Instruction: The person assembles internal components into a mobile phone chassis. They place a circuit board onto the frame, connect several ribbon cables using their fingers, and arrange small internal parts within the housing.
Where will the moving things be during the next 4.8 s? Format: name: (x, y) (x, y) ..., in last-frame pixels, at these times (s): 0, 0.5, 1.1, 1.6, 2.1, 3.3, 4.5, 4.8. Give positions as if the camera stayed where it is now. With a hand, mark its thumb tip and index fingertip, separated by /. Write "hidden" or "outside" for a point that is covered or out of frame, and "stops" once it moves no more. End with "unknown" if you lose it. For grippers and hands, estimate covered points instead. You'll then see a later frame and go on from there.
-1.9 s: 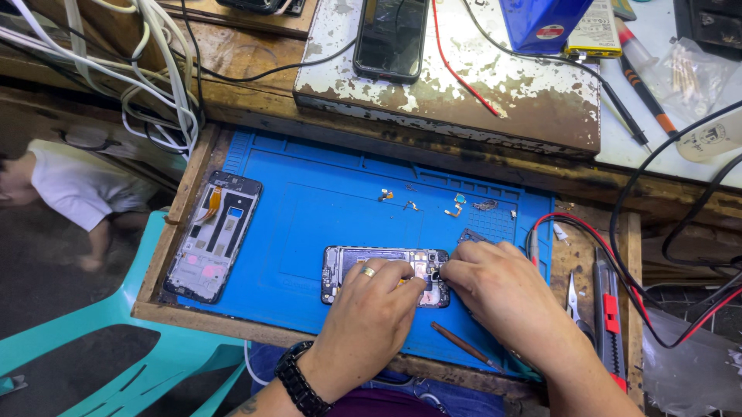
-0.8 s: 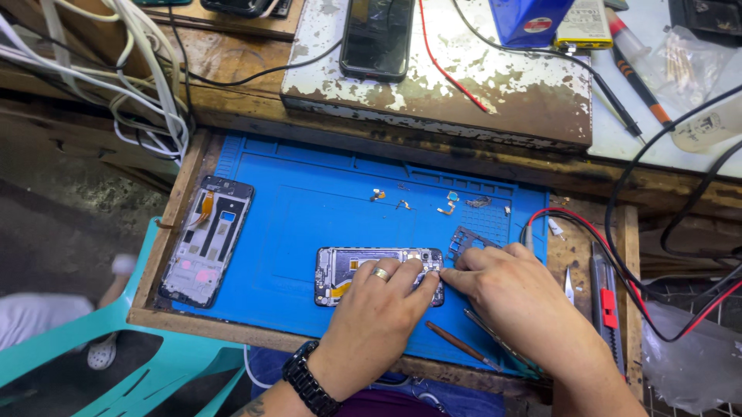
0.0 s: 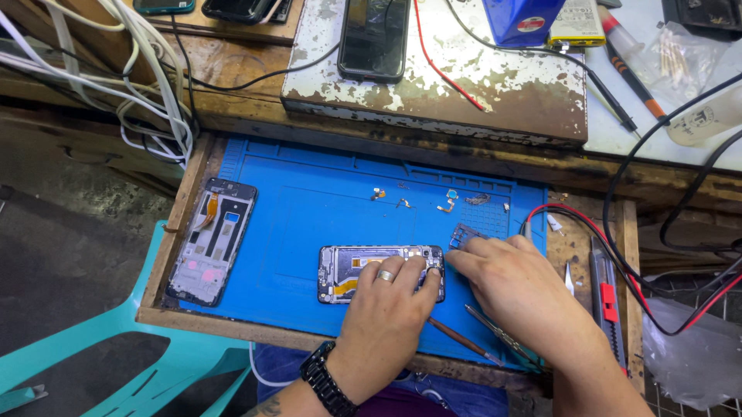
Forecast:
left hand: (420, 305)/(436, 273) (419, 304)/(435, 269) (430, 305)/(444, 267) (434, 305)/(446, 267) (427, 304)/(439, 263) (382, 234)/(384, 217) (408, 253)/(406, 247) (408, 266)/(409, 260)
right hand: (474, 282)/(448, 261) (478, 278)/(455, 256) (482, 279)/(460, 254) (481, 275)/(460, 252) (480, 275)/(459, 252) (457, 264)/(445, 251) (457, 258)/(450, 242) (456, 261)/(449, 246)

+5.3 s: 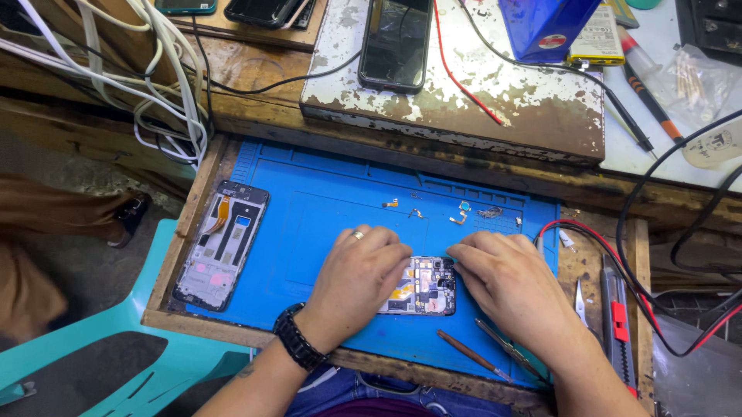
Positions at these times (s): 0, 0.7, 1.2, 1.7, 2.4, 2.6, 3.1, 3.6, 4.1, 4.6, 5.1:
small orange flex cable: (391, 204) (391, 204) (391, 204) (391, 204) (391, 204) (392, 203) (418, 244) (428, 278) (431, 265) hidden hidden
left hand: (407, 265)/(406, 260) (422, 272)/(416, 266) (444, 263)/(442, 264) (423, 252)/(433, 241) (389, 214)/(385, 205) (391, 207)/(383, 207) (410, 252)/(410, 245) (414, 281)/(425, 273) (412, 277)/(426, 266) (420, 275)/(432, 268) (421, 281)/(434, 270)
right hand: (459, 273)/(453, 257) (459, 274)/(450, 259) (454, 275)/(453, 257) (459, 265)/(461, 259) (465, 259)/(469, 253) (468, 257)/(473, 254) (468, 257)/(472, 251) (472, 254)/(472, 248) (467, 257)/(470, 250) stops

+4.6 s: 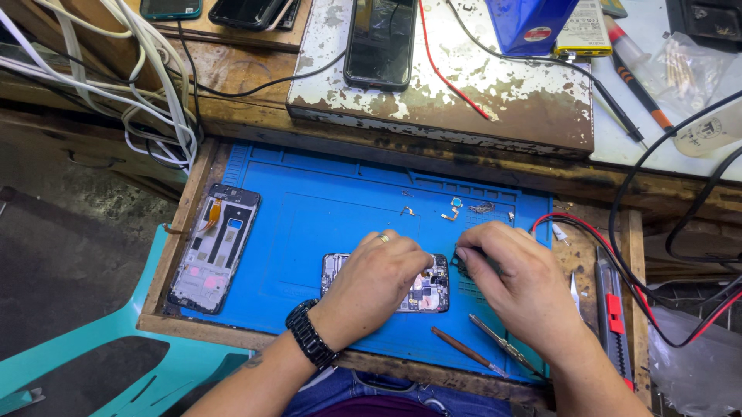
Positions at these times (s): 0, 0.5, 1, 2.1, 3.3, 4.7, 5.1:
left hand: (416, 273)/(428, 265) (417, 278)/(430, 267) (411, 298)/(430, 272) (397, 301)/(420, 279) (398, 299)/(426, 277) (412, 301)/(428, 271) (398, 298)/(423, 265)

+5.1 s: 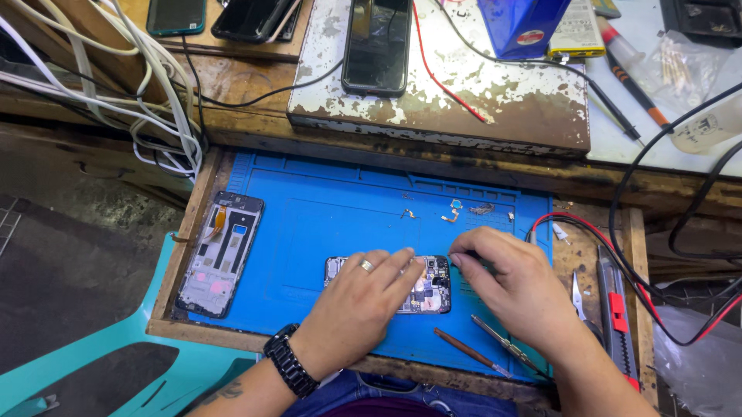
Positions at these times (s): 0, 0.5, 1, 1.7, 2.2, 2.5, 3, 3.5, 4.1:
tiny silver camera module: hidden (431, 259) (412, 262) hidden hidden hidden hidden hidden hidden
left hand: (394, 296)/(418, 263) (385, 261)/(401, 238) (381, 261)/(394, 242) (380, 263)/(393, 247) (376, 274)/(393, 255) (383, 280)/(404, 261) (389, 284)/(406, 261) (393, 286)/(403, 257) (390, 290)/(404, 254)
right hand: (459, 260)/(459, 253) (438, 269)/(442, 260) (418, 272)/(421, 265) (423, 271)/(419, 260) (445, 263)/(437, 249) (445, 266)/(434, 253) (447, 271)/(431, 256) (447, 272)/(433, 258) (466, 264)/(448, 248)

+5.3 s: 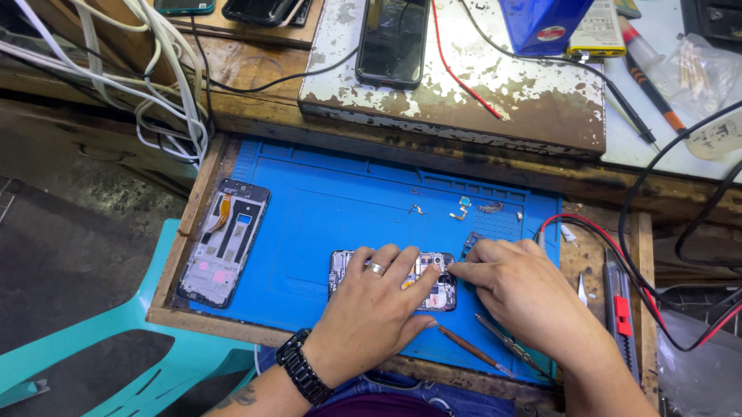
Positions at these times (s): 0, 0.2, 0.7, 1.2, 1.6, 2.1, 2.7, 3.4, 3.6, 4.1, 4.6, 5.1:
left hand: (430, 326)/(436, 269) (431, 325)/(436, 268) (421, 323)/(429, 267) (369, 314)/(369, 250) (361, 314)/(354, 252) (361, 316)/(354, 255) (359, 318)/(357, 259) (325, 291)/(323, 263) (340, 302)/(331, 263) (357, 325)/(341, 257) (357, 331)/(346, 257) (356, 313)/(341, 248)
right hand: (477, 287)/(450, 269) (478, 293)/(449, 275) (484, 277)/(465, 260) (475, 277)/(454, 258) (481, 298)/(449, 281) (470, 313)/(451, 291) (465, 312)/(443, 288) (469, 279)/(455, 254) (469, 278)/(457, 253) (470, 273)/(462, 246) (494, 250)/(489, 228) (500, 241)/(496, 221)

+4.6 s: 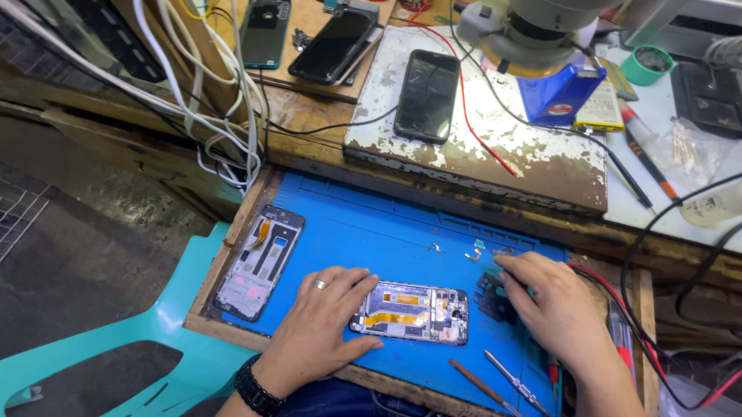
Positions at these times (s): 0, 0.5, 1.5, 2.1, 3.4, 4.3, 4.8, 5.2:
left hand: (377, 345)/(371, 276) (377, 328)/(368, 267) (375, 331)/(363, 270) (374, 334)/(363, 274) (377, 339)/(365, 274) (373, 334)/(364, 263) (376, 316)/(384, 238) (388, 284)/(398, 245)
right hand: (504, 280)/(500, 261) (510, 272)/(506, 254) (529, 256)/(525, 243) (519, 258)/(516, 245) (522, 263)/(521, 250) (520, 262)/(519, 245) (515, 260)/(515, 244) (509, 257)/(508, 240)

